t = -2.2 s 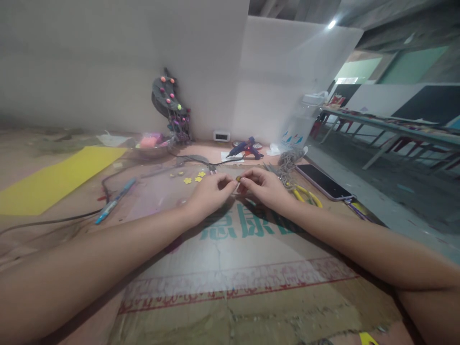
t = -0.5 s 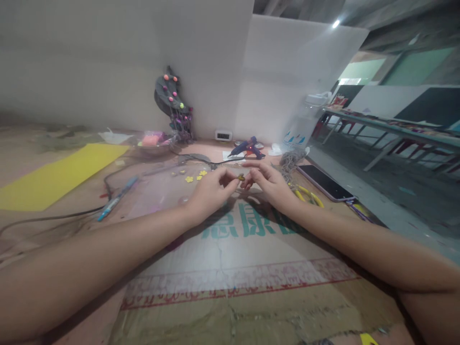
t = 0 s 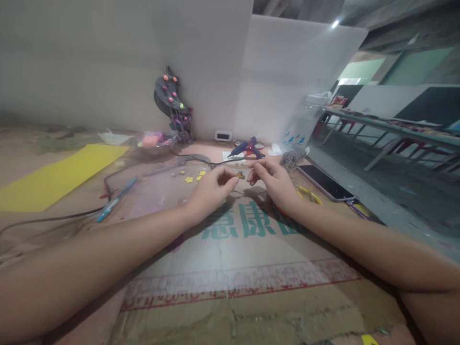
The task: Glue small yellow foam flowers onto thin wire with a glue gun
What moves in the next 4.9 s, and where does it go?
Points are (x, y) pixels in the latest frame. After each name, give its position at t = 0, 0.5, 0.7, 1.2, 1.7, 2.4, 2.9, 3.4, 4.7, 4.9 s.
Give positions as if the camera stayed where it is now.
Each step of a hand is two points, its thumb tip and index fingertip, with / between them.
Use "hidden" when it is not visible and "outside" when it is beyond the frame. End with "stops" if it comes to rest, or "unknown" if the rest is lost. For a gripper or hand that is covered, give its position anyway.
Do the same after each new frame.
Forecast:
left hand: (238, 179)/(235, 182) (237, 179)/(235, 182) (238, 180)/(235, 183) (238, 181)/(236, 184) (238, 182)/(238, 184) (239, 182)/(237, 184) (237, 179)/(235, 183) (242, 181)/(240, 176) (245, 186)/(241, 174) (241, 182)/(240, 181)
right hand: (255, 163)/(252, 169) (268, 154)/(266, 163) (266, 156)/(265, 161) (260, 172)/(259, 175) (248, 170)/(244, 172) (252, 162)/(252, 174) (243, 176)/(243, 179) (247, 173)/(246, 177) (247, 169)/(250, 176) (247, 170)/(249, 176)

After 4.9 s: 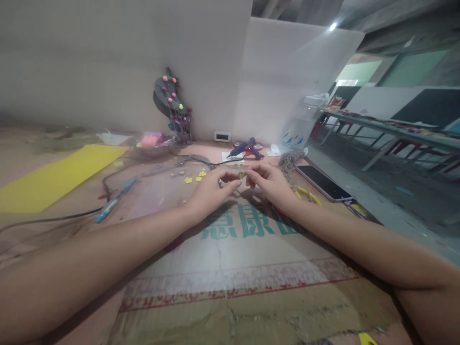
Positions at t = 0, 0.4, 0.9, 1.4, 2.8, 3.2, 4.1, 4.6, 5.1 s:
small yellow foam flower on thin wire: (242, 175) (241, 178) (251, 198) (248, 192) stops
pink thread snips: hidden hidden (214, 174) (214, 174) (259, 177) (254, 182) (252, 187) (255, 181) (247, 180)
left hand: (240, 182)/(239, 181) (238, 182)/(240, 185) (245, 200)/(245, 203) (243, 195)/(244, 198) (240, 189)/(243, 191) (240, 188)/(242, 190) (240, 190)/(242, 192) stops
right hand: (246, 171)/(248, 176) (243, 175)/(244, 179) (248, 167)/(250, 181) (226, 174)/(231, 180) (263, 179)/(249, 171) (259, 183)/(247, 179) (256, 188)/(245, 185) (258, 182)/(246, 177) (254, 179)/(250, 179)

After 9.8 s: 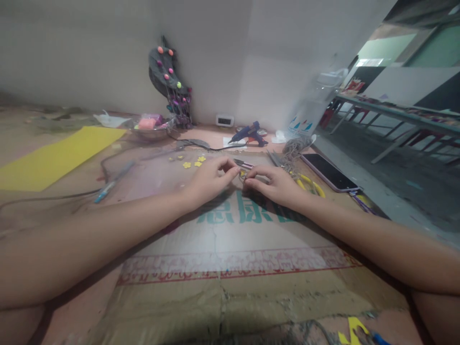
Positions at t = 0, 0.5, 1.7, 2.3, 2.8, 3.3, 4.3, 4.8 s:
small yellow foam flower on thin wire: (243, 175) (245, 179) (244, 173) (245, 175) (244, 175) (244, 176) (236, 165) (234, 161)
blue hot glue gun: (248, 132) (248, 132) (248, 132) (248, 132) (248, 132) (248, 133) (287, 149) (279, 160)
left hand: (238, 169)/(237, 175) (243, 174)/(240, 180) (239, 170)/(237, 175) (241, 171)/(240, 179) (241, 172)/(240, 179) (241, 175)/(241, 181) (232, 161)/(232, 168) (230, 158)/(229, 165)
right hand: (246, 180)/(246, 185) (248, 175)/(246, 177) (258, 183)/(270, 190) (260, 176)/(270, 187) (266, 147)/(263, 136) (248, 143)/(252, 139) (273, 157)/(271, 164) (267, 168)/(264, 173)

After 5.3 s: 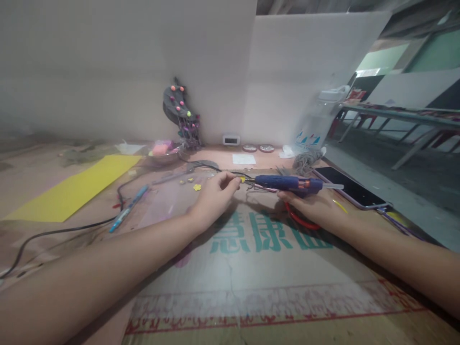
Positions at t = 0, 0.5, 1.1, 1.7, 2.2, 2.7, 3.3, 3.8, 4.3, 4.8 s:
small yellow foam flower on thin wire: (243, 180) (243, 180) (242, 180) (243, 182) (244, 182) (244, 183) (248, 187) (250, 188) (251, 190) (251, 192)
blue hot glue gun: (289, 184) (288, 185) (289, 185) (289, 184) (289, 183) (287, 182) (292, 173) (295, 160) (270, 142) (258, 150)
left hand: (239, 179)/(238, 185) (240, 179)/(238, 186) (240, 179)/(238, 186) (240, 180)/(238, 187) (241, 181)/(239, 188) (241, 181)/(239, 187) (244, 185)/(243, 192) (245, 186)/(245, 193) (248, 188)/(246, 195) (248, 189)/(248, 196)
right hand: (274, 192)/(276, 190) (270, 192)/(277, 193) (272, 192)/(277, 193) (271, 191)/(278, 193) (273, 189)/(277, 191) (276, 189)/(279, 188) (283, 180)/(278, 187) (285, 171)/(285, 166) (267, 150)/(267, 149) (257, 158)/(262, 159)

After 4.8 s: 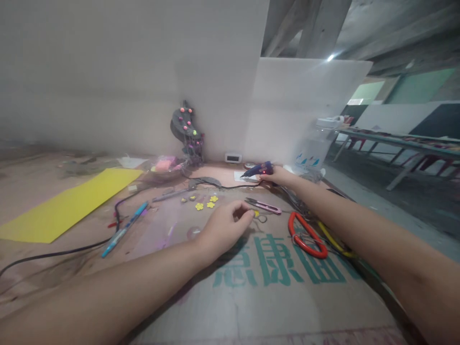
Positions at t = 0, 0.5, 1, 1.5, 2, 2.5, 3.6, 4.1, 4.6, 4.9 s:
left hand: (253, 212)/(253, 219) (252, 210)/(252, 218) (253, 210)/(252, 217) (253, 217)/(251, 224) (256, 221)/(257, 230) (252, 214)/(251, 222) (257, 220)/(256, 228) (257, 220)/(256, 224) stops
right hand: (258, 178)/(264, 178) (270, 185)/(268, 184) (259, 225)/(251, 202) (263, 214)/(262, 217) (262, 212)/(260, 216) (263, 214)/(264, 223) (261, 218)/(262, 222) (261, 219)/(262, 223) (263, 208)/(262, 222) (280, 193)/(265, 209)

